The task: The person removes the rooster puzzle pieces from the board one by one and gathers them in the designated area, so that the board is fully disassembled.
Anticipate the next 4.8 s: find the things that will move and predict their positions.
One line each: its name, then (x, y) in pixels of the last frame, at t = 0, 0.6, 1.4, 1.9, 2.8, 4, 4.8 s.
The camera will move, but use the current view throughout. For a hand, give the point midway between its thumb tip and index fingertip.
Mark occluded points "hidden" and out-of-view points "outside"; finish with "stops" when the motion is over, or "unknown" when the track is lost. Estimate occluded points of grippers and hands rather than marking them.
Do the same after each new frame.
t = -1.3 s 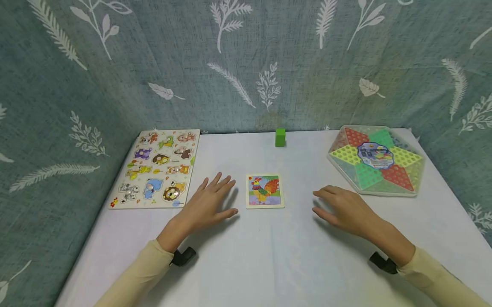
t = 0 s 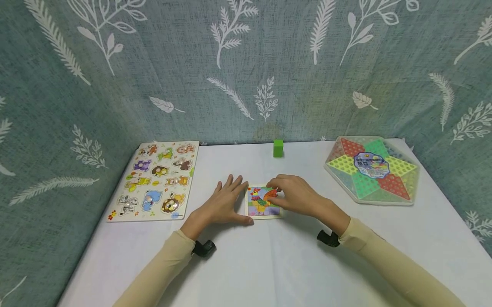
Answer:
rooster head puzzle piece: (254, 192) (254, 192) (250, 189) (249, 188) (249, 187) (249, 188) (268, 183)
right hand: (261, 195) (246, 193) (241, 193) (241, 191) (239, 190) (242, 189) (260, 182)

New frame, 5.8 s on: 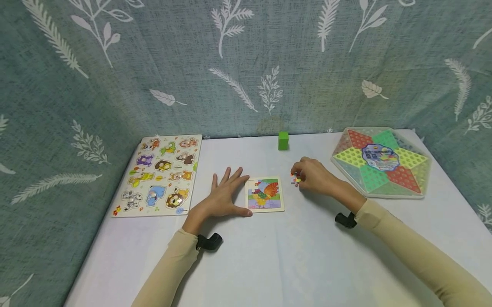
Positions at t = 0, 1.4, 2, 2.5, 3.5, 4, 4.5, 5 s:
right hand: (289, 179) (284, 176) (270, 173) (253, 180) (249, 187) (250, 188) (249, 185) (256, 181)

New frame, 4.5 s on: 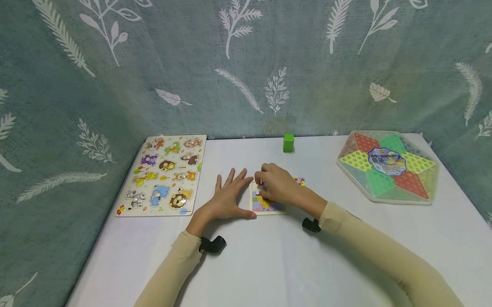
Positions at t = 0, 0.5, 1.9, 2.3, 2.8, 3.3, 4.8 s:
blue sky puzzle piece: (263, 183) (272, 179) (307, 173) (313, 174) (316, 178) (317, 179) hidden
right hand: (253, 187) (261, 183) (297, 176) (300, 176) (303, 180) (304, 183) (296, 178)

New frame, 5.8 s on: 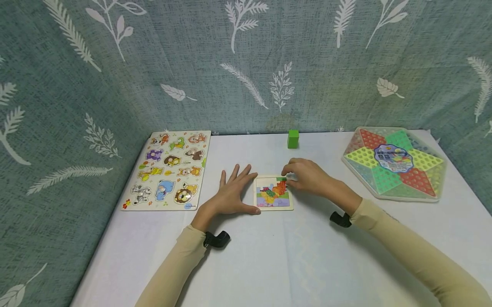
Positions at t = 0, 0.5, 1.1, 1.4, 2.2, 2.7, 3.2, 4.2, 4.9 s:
green and red rooster tail puzzle piece: (281, 182) (282, 181) (282, 181) (282, 181) (280, 181) (280, 181) (280, 181) (297, 174) (315, 170)
right hand: (277, 180) (271, 185) (270, 188) (270, 188) (268, 185) (268, 184) (269, 182) (284, 176) (301, 172)

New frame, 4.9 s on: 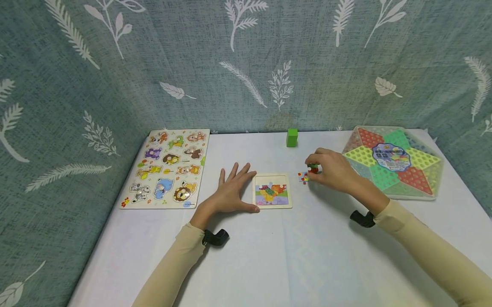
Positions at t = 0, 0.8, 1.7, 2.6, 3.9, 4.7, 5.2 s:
green and red rooster tail puzzle piece: (314, 168) (332, 170) (335, 174) stops
right hand: (300, 170) (318, 171) (322, 175) (320, 173) (282, 171) (263, 180) (256, 183)

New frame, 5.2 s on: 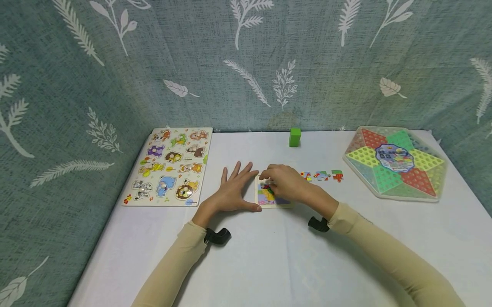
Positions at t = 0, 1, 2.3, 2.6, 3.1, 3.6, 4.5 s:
rooster chest puzzle piece: (263, 189) (262, 188) (263, 187) (263, 183) (273, 185) (286, 185) (303, 187)
right hand: (259, 182) (254, 190) (253, 190) (251, 185) (261, 185) (274, 186) (293, 187)

